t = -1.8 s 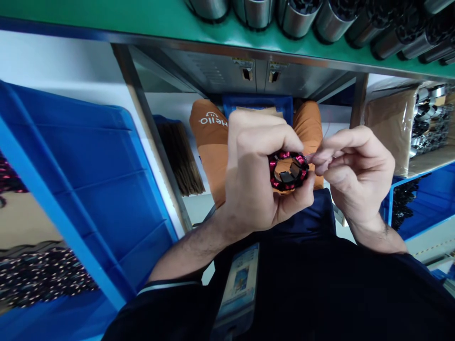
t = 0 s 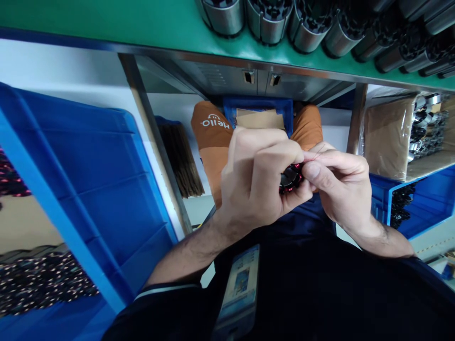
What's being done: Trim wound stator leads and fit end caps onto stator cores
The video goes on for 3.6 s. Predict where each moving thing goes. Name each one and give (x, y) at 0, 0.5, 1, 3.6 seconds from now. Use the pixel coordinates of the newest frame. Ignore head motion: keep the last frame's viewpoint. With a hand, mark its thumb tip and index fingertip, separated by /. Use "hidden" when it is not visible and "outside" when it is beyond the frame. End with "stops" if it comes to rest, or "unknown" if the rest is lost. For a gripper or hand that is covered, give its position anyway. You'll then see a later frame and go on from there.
stator with red windings: (291, 177) (292, 180) (297, 187) (311, 187)
left hand: (315, 175)/(295, 172) (319, 180)/(294, 175) (340, 201)/(300, 187) (309, 209)/(326, 194)
right hand: (295, 176)/(300, 156) (297, 183)/(303, 161) (303, 198)/(310, 181) (334, 227)/(355, 222)

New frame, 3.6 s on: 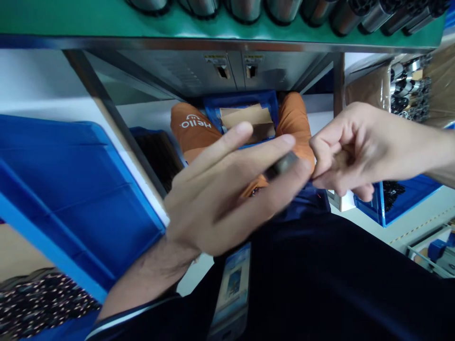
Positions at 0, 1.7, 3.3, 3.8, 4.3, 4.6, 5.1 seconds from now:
stator with red windings: (282, 168) (228, 183) hidden hidden hidden hidden hidden
stator with red windings: hidden hidden (287, 142) (273, 128) (294, 112) (300, 132) (293, 141)
left hand: (285, 190)/(293, 170) (243, 197)/(218, 186) unknown
right hand: (303, 201)/(326, 194) (237, 220)/(278, 209) (290, 151)/(267, 114) (272, 122)/(253, 104) (303, 106)/(283, 82) (308, 135)/(290, 106) (293, 147)/(292, 116)

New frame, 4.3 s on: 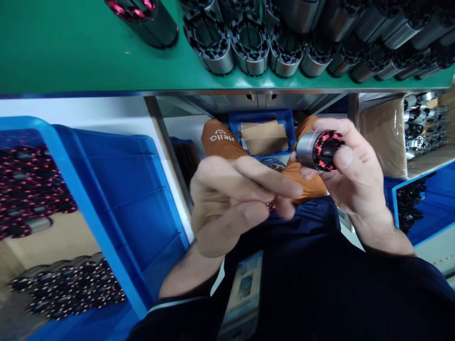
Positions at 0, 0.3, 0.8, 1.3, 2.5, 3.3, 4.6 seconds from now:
stator with red windings: (320, 151) (325, 167) (317, 172) (315, 180) (301, 181) (302, 174) (294, 179)
left hand: (276, 215)/(270, 204) (271, 155)/(262, 169) (301, 172)/(293, 178) (309, 191)/(309, 176) (318, 201)/(305, 154) (326, 202)/(328, 144) (367, 190)/(331, 145)
right hand: (329, 150)/(312, 126) (333, 172)/(317, 144) (319, 179)/(316, 150) (310, 179)/(303, 156) (299, 188)/(297, 153) (301, 181)/(301, 141) (308, 194)/(306, 185)

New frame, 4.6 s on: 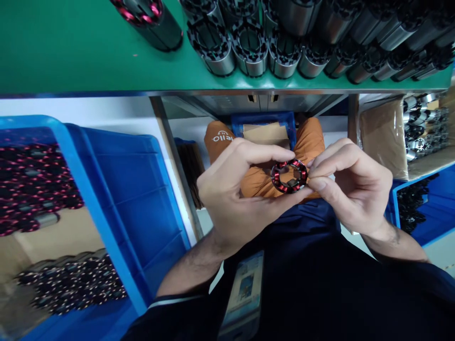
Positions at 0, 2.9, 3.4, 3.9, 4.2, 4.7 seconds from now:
stator with red windings: (289, 175) (274, 201) (274, 197) (276, 197) (277, 197) (25, 21)
left hand: (358, 184)/(326, 142) (289, 201)/(286, 201) (293, 200)/(292, 189) unknown
right hand: (303, 190)/(301, 181) (297, 204)/(322, 190) (296, 174)/(320, 179) (304, 191)/(338, 185) (298, 226)/(315, 214) (318, 195)/(330, 193)

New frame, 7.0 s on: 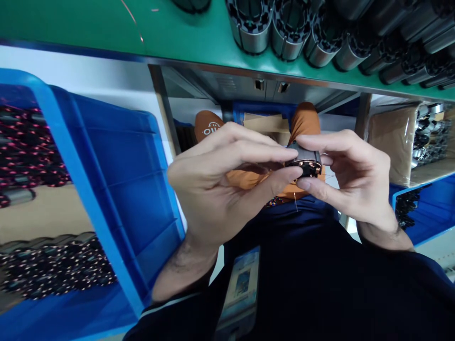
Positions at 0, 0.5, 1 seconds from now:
stator with copper windings: (304, 162) (325, 160) (320, 144)
left hand: (306, 178)/(300, 159) (282, 150)/(280, 145) (306, 157)/(304, 162)
right hand: (289, 195)/(297, 136) (326, 204)/(331, 121) (304, 189)/(327, 124)

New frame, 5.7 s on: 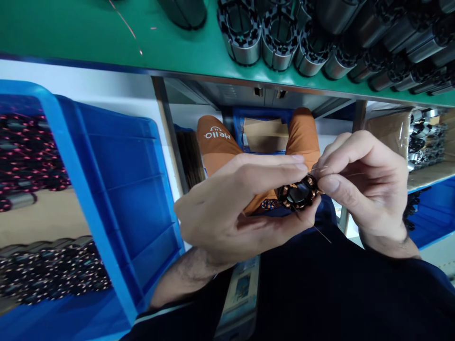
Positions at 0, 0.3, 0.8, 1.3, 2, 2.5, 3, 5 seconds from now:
stator with copper windings: (296, 189) (289, 186) (288, 184) (296, 185) (293, 184) (294, 182) (293, 185) (283, 183)
left hand: (307, 199)/(303, 167) (306, 194)/(312, 147) (306, 202)/(295, 175) (316, 200)/(305, 161) (321, 188)/(308, 166) unknown
right hand: (301, 217)/(314, 181) (323, 186)/(324, 153) (303, 183)/(312, 155) (301, 182)/(313, 174) (327, 173)/(330, 178) (302, 195)/(301, 165) (305, 189)/(305, 178) (299, 188)/(303, 169)

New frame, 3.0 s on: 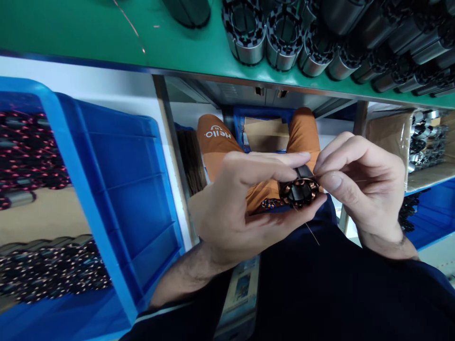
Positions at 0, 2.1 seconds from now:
stator with copper windings: (298, 187) (287, 184)
right hand: (309, 191)/(310, 180) (304, 190)/(308, 171)

